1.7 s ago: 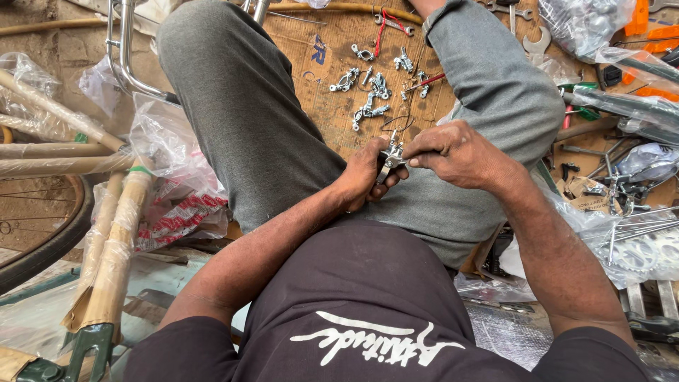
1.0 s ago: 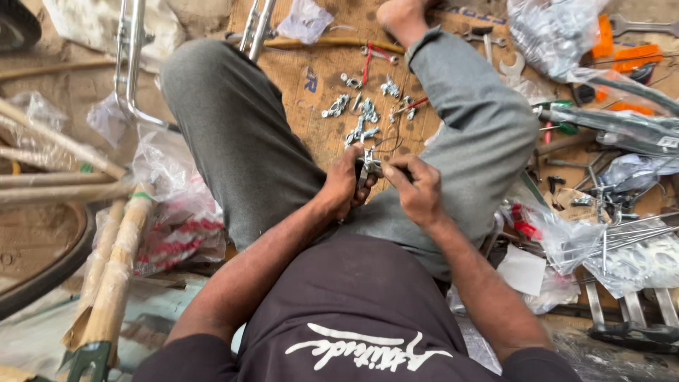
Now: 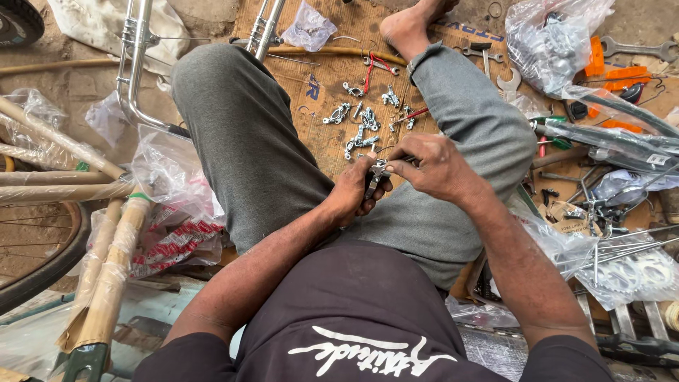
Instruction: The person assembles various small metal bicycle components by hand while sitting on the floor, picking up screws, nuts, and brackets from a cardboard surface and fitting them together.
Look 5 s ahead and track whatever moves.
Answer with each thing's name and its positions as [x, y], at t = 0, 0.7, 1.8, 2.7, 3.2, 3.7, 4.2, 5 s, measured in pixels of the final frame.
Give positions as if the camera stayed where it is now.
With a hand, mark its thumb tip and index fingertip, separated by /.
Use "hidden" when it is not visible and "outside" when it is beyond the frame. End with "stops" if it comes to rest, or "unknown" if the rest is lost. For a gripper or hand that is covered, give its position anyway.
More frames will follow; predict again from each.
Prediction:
metal bicycle brake assembly with black pads: [377, 174] [371, 172] [366, 174] [372, 177] [373, 175] [371, 173] [374, 168] [347, 156]
small steel open-ended spanner: [393, 164] [385, 169] [380, 172] [393, 181] [386, 169] [385, 175] hidden hidden
left hand: [369, 152]/[384, 186] [360, 146]/[378, 179] [355, 151]/[372, 179] [366, 152]/[375, 182] [366, 154]/[378, 185] [366, 153]/[377, 183] [352, 132]/[369, 191] [326, 141]/[362, 146]
right hand: [388, 166]/[396, 160] [388, 166]/[396, 161] [381, 171]/[385, 173] [394, 182]/[394, 177] [384, 174]/[396, 169] [389, 171]/[397, 173] [412, 154]/[391, 166] [350, 165]/[353, 162]

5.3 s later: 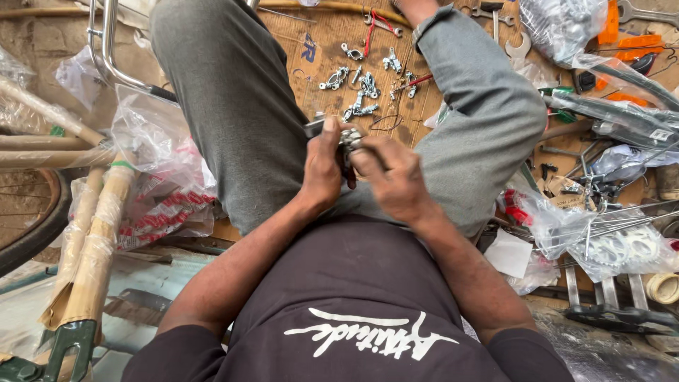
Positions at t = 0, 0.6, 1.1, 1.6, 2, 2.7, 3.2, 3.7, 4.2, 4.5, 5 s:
metal bicycle brake assembly with black pads: [345, 139] [361, 143] [358, 138] [358, 141] [350, 133] [359, 143] [357, 142] [357, 138] [364, 139] [355, 135] [363, 139]
small steel open-ended spanner: hidden [375, 141] [379, 151] [372, 142] [354, 160] [382, 132] [376, 145] [380, 152] [380, 134] [373, 142] [378, 134]
left hand: [325, 121]/[362, 138] [347, 119]/[367, 137] [343, 115]/[368, 132] [344, 119]/[362, 139] [337, 117]/[362, 133] [349, 125]/[368, 149] [343, 113]/[365, 150] [343, 111]/[366, 145] [351, 113]/[373, 151] [341, 114]/[362, 142] [351, 119]/[371, 152]
right hand: [362, 154]/[365, 144] [382, 142]/[376, 133] [380, 152]/[378, 142] [374, 145]/[370, 138] [360, 201]/[352, 186] [396, 105]/[399, 110] [377, 149]/[380, 142] [389, 155]/[388, 158] [384, 136]/[389, 131] [370, 142]/[381, 148] [379, 134]/[384, 129]

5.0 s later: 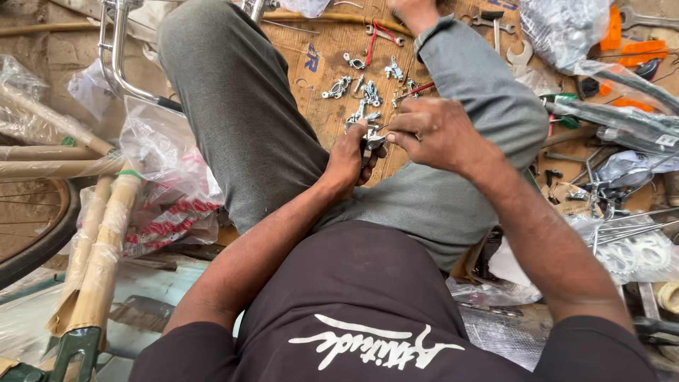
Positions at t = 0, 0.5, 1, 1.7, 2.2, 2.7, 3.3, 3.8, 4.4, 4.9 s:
metal bicycle brake assembly with black pads: [370, 140] [363, 141] [373, 143] [373, 150] [373, 152] [367, 151] [382, 147] [378, 153] [355, 134] [360, 146]
small steel open-ended spanner: [386, 136] [379, 147] [382, 147] [386, 148] [385, 155] [380, 158] [425, 88] [425, 88] [431, 84] [376, 119]
left hand: [358, 120]/[379, 153] [352, 122]/[371, 142] [364, 124]/[381, 156] [364, 130]/[379, 162] [362, 132]/[372, 160] [357, 132]/[372, 160] [350, 118]/[375, 163] [349, 115]/[375, 133] [354, 116]/[364, 128] [358, 143]/[368, 136]
right hand: [387, 136]/[392, 130] [377, 146]/[383, 148] [385, 142]/[393, 135] [383, 149]/[401, 150] [381, 150]/[393, 159] [381, 150]/[389, 162] [421, 110]/[410, 114] [424, 109]/[413, 112] [406, 104]/[412, 95] [364, 121]/[377, 108]

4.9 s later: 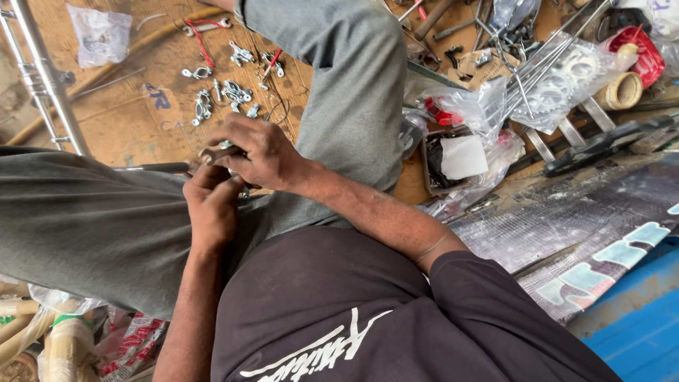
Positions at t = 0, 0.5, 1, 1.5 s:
metal bicycle brake assembly with black pads: [236, 178] [243, 193] [234, 184] hidden
small steel open-ended spanner: [220, 153] [213, 159] [202, 153] [187, 147]
left hand: [232, 177]/[237, 164] [243, 171]/[248, 170] [219, 163]/[224, 160] [226, 164]/[225, 156]
right hand: [213, 160]/[211, 143] [217, 164]/[204, 149] [212, 149]/[199, 132] [200, 155]/[193, 137]

